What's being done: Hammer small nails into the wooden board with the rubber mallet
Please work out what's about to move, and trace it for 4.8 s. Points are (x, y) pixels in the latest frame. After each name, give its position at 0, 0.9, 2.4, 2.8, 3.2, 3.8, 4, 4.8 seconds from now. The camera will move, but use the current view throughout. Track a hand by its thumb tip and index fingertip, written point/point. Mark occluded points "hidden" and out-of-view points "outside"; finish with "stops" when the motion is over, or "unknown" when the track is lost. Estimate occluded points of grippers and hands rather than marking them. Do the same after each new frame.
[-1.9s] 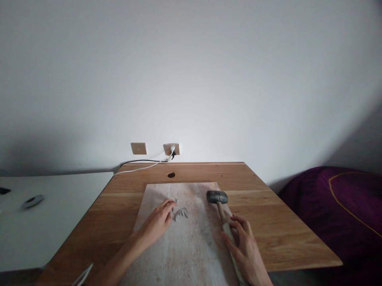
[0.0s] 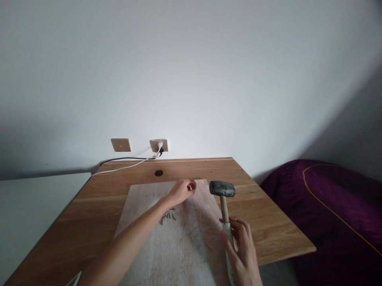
rubber mallet with wooden handle: (225, 213) (230, 208) (217, 201) stops
left hand: (195, 190)/(196, 190) (195, 190)/(196, 189) (191, 183)/(193, 183) (193, 185)/(195, 186) (194, 186)/(195, 187) (192, 187)/(196, 187) (192, 186)/(197, 187) (195, 187)/(196, 185)
right hand: (224, 233)/(223, 223) (223, 221)/(226, 218) (216, 202)/(218, 211) (216, 201)/(219, 212) (215, 202)/(217, 214) (215, 204)/(213, 211) stops

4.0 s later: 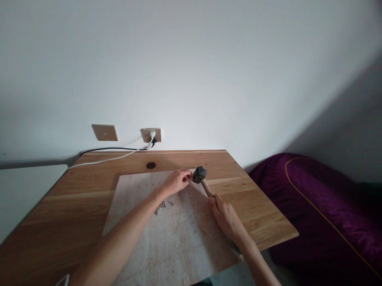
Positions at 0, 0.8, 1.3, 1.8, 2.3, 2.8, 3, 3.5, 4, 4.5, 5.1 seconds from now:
left hand: (186, 180)/(192, 181) (190, 181)/(191, 178) (191, 179)/(189, 180) (191, 179)/(189, 180) (191, 179)/(190, 180) (190, 179)/(190, 181) (191, 179)/(191, 179) (191, 179)/(191, 181) (191, 179)/(190, 181) (190, 180)/(190, 181) (189, 185)/(190, 169)
right hand: (211, 198)/(209, 206) (210, 198)/(208, 204) (211, 198)/(208, 204) (210, 198)/(208, 205) (210, 197)/(208, 204) (211, 198)/(209, 205) (210, 198)/(208, 205) (211, 198)/(209, 206) (210, 198)/(208, 205) (211, 197)/(211, 207) (206, 190)/(207, 199)

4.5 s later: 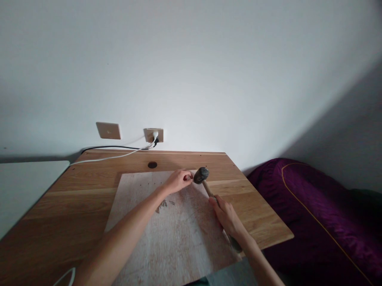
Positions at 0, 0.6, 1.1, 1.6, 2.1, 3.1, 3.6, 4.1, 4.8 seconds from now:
rubber mallet with wooden handle: (212, 197) (210, 189) (217, 192) (216, 193) (214, 192) (215, 196) (217, 188) (214, 192) (214, 192)
left hand: (191, 180)/(190, 181) (190, 185)/(191, 170) (193, 181)/(191, 182) (193, 180)/(191, 181) (192, 179)/(192, 181) (193, 180)/(192, 181) (193, 181)/(193, 180) (194, 184)/(191, 177) (190, 180)/(191, 181)
right hand: (212, 197)/(211, 207) (208, 189)/(208, 199) (216, 191)/(214, 199) (216, 193)/(216, 203) (213, 192)/(212, 201) (216, 197)/(216, 207) (216, 188)/(215, 196) (213, 193)/(214, 204) (213, 193)/(214, 203)

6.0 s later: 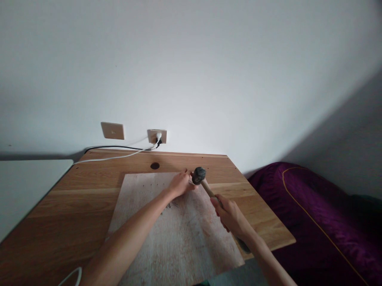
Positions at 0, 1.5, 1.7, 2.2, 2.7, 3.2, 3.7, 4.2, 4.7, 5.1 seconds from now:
rubber mallet with wooden handle: (213, 196) (215, 204) stops
small metal nail: (194, 184) (186, 179) (188, 179) (189, 178) (188, 178) (187, 180) stops
left hand: (196, 187)/(193, 177) (185, 180)/(184, 181) (187, 177)/(186, 178) (188, 179)/(187, 179) (187, 180)/(188, 179) (186, 181)/(187, 181) (187, 182)/(186, 182) (188, 183)/(186, 182) (186, 182)/(186, 182) (189, 184)/(185, 181)
right hand: (213, 198)/(214, 208) (216, 206)/(210, 208) stops

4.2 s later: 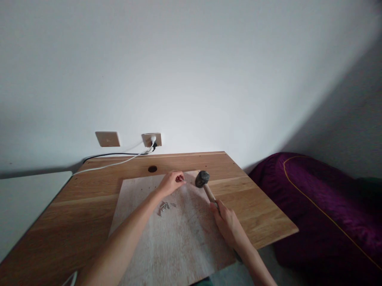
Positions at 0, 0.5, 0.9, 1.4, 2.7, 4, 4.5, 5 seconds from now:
rubber mallet with wooden handle: (213, 200) (212, 200) (212, 200) (212, 200) (210, 198) (201, 196) (204, 206) (203, 205)
right hand: (213, 203)/(209, 207) (213, 203)/(209, 205) (213, 203)/(210, 204) (213, 203)/(209, 206) (209, 199)/(208, 208) (201, 196)/(199, 203) (205, 210)/(202, 213) (205, 210)/(202, 214)

